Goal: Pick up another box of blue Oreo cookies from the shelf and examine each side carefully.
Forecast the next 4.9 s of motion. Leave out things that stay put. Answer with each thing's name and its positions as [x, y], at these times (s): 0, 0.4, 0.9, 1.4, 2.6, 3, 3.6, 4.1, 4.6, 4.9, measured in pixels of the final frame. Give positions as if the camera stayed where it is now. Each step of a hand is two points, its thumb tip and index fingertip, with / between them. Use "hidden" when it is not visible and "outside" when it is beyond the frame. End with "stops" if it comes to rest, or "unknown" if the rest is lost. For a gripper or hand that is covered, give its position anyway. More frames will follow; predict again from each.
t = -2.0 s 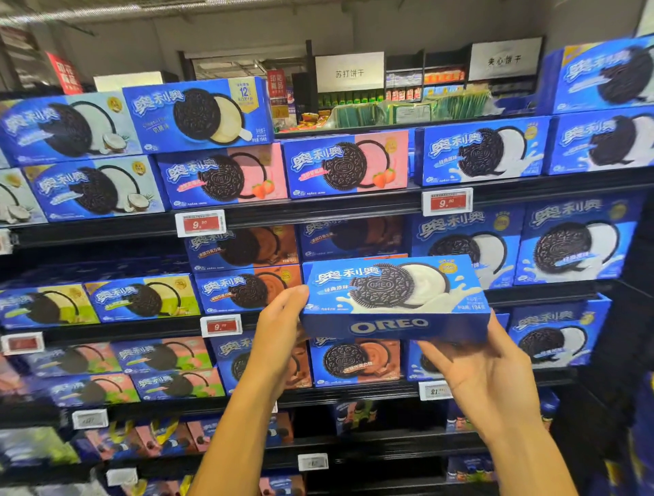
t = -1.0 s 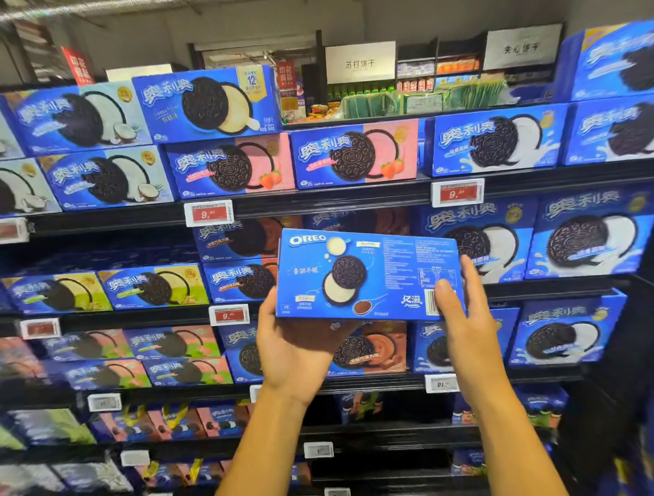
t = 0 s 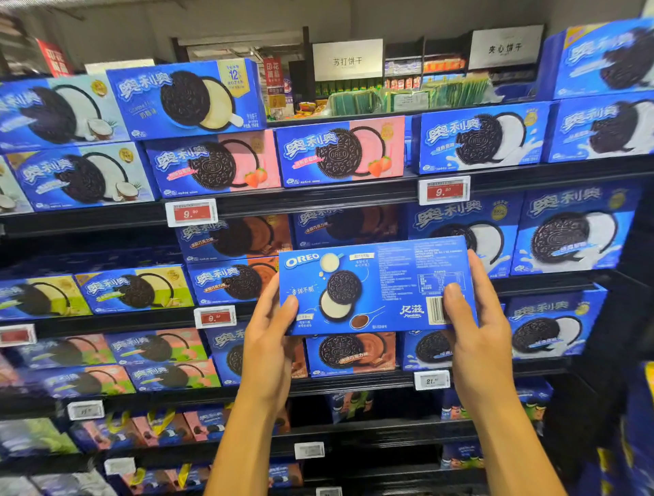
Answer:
slim blue Oreo box: [377, 285] [379, 285] [374, 278] [377, 266] [314, 241] [322, 232] [317, 220] [398, 164] [486, 79] [499, 46]
left hand: [296, 300]/[290, 270] [313, 295]/[295, 260] [295, 290]/[292, 264] [305, 278]/[299, 256] [232, 262]/[275, 225] [224, 249]/[242, 219] [239, 234]/[249, 205] [314, 182]/[300, 145] [408, 96]/[405, 56] [425, 65]/[424, 30]
right hand: [452, 288]/[468, 252] [448, 294]/[438, 275] [464, 278]/[448, 254] [467, 275]/[428, 257] [394, 265]/[420, 226] [400, 257]/[414, 214] [388, 249]/[420, 196] [480, 193]/[512, 142] [553, 96]/[576, 59] [555, 66]/[549, 47]

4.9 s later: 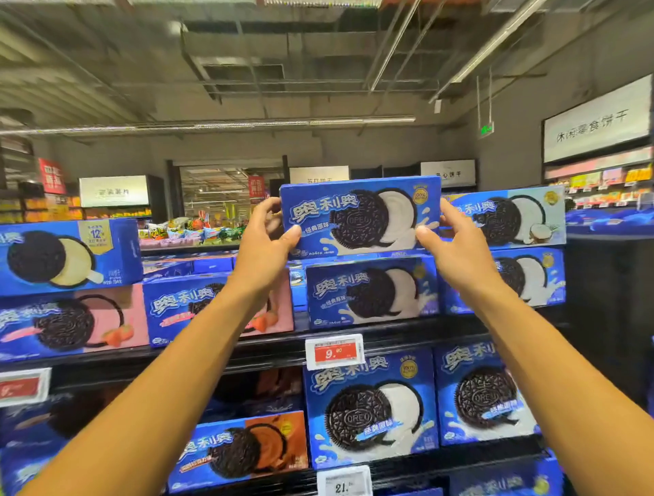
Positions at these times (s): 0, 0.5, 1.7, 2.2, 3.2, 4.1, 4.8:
slim blue Oreo box: [361, 216] [361, 230] [368, 230] stops
left hand: [293, 230]/[288, 201] [300, 240]/[298, 216] [315, 340]/[320, 317] [312, 408]/[297, 381] [327, 410]/[307, 384] [337, 409]/[321, 376] [339, 408]/[324, 383]
right hand: [421, 232]/[413, 216] [410, 240]/[426, 242] [462, 326]/[464, 310] [438, 403]/[435, 375] [434, 401]/[439, 373] [426, 400]/[427, 378] [421, 398]/[428, 387]

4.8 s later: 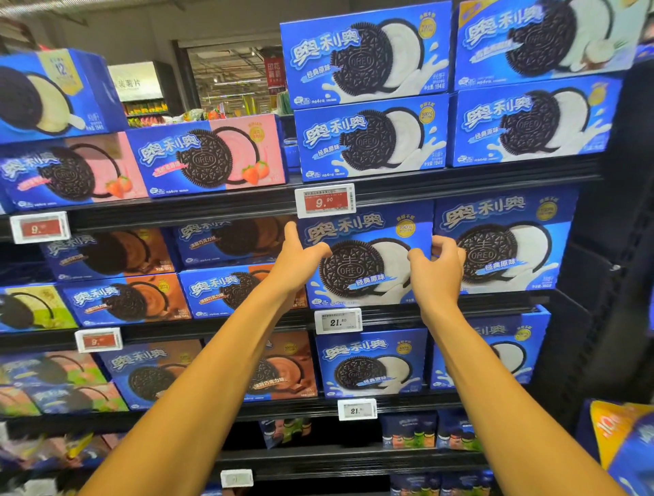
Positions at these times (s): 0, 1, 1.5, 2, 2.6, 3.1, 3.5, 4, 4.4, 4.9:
large square blue Oreo box: [367, 257] [367, 257] [368, 258] [363, 275] [345, 309] [287, 354] [232, 387] [179, 382] [184, 409] [158, 420]
left hand: [329, 252]/[316, 232] [325, 247]/[309, 234] [326, 240]/[308, 234] [318, 254]/[303, 249] [276, 318]/[265, 280] [202, 365]/[210, 338] [142, 398]/[152, 361] [69, 405]/[111, 375] [102, 443]/[107, 408] [44, 461]/[86, 411]
right hand: [414, 251]/[422, 241] [417, 257]/[413, 251] [407, 250]/[431, 233] [414, 256]/[428, 234] [412, 309]/[415, 284] [360, 346]/[358, 324] [313, 371]/[304, 357] [269, 390]/[268, 380] [239, 413]/[230, 414] [231, 420]/[219, 422]

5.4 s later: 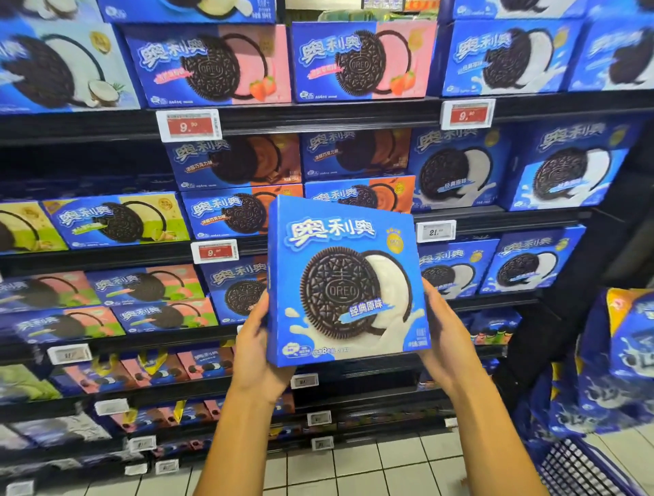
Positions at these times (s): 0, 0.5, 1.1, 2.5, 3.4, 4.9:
large square blue Oreo box: [348, 282] [421, 287] [480, 280] [511, 269] [541, 268] [503, 285]
left hand: [271, 296]/[299, 284] [347, 298]/[369, 292] [396, 295]/[401, 284] [446, 308]/[449, 309] [453, 256]/[473, 258] [429, 312]/[410, 274]
right hand: [426, 290]/[407, 278] [508, 286]/[471, 279] [576, 276]/[544, 265] [605, 282]/[587, 248] [601, 263]/[578, 252] [584, 278]/[553, 266]

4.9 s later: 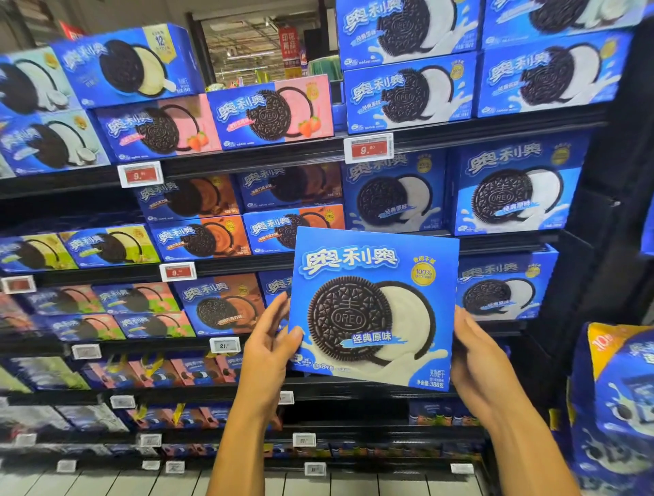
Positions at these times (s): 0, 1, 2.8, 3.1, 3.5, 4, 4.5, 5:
large square blue Oreo box: [373, 309] [385, 309] [370, 327] [384, 306] [384, 307] [372, 311] [370, 314] [377, 320]
left hand: [300, 331]/[287, 296] [321, 322]/[302, 291] [250, 452]/[286, 444] [300, 309]/[328, 306] [300, 303]/[321, 299] [289, 309]/[308, 309] [285, 311]/[306, 311] [295, 330]/[313, 321]
right hand: [455, 306]/[431, 292] [469, 304]/[437, 291] [439, 314]/[419, 310] [460, 306]/[447, 291] [459, 306]/[454, 281] [444, 308]/[440, 284] [453, 312]/[429, 301] [452, 323]/[430, 315]

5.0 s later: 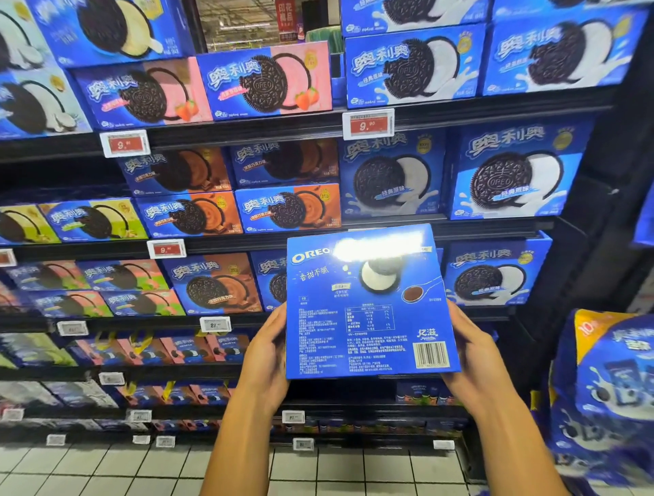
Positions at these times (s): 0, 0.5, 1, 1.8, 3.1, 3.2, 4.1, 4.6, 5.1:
left hand: [287, 309]/[306, 301] [279, 302]/[296, 283] [287, 298]/[299, 285] [309, 295]/[314, 278] [294, 317]/[308, 315] [298, 318]/[314, 317] [300, 319]/[313, 323] [286, 316]/[295, 302] [297, 306]/[307, 289]
right hand: [447, 306]/[424, 297] [447, 306]/[432, 288] [445, 306]/[427, 293] [443, 318]/[422, 311] [422, 294]/[406, 280] [415, 293]/[404, 280] [417, 304]/[401, 283] [453, 306]/[431, 294] [448, 314]/[430, 301]

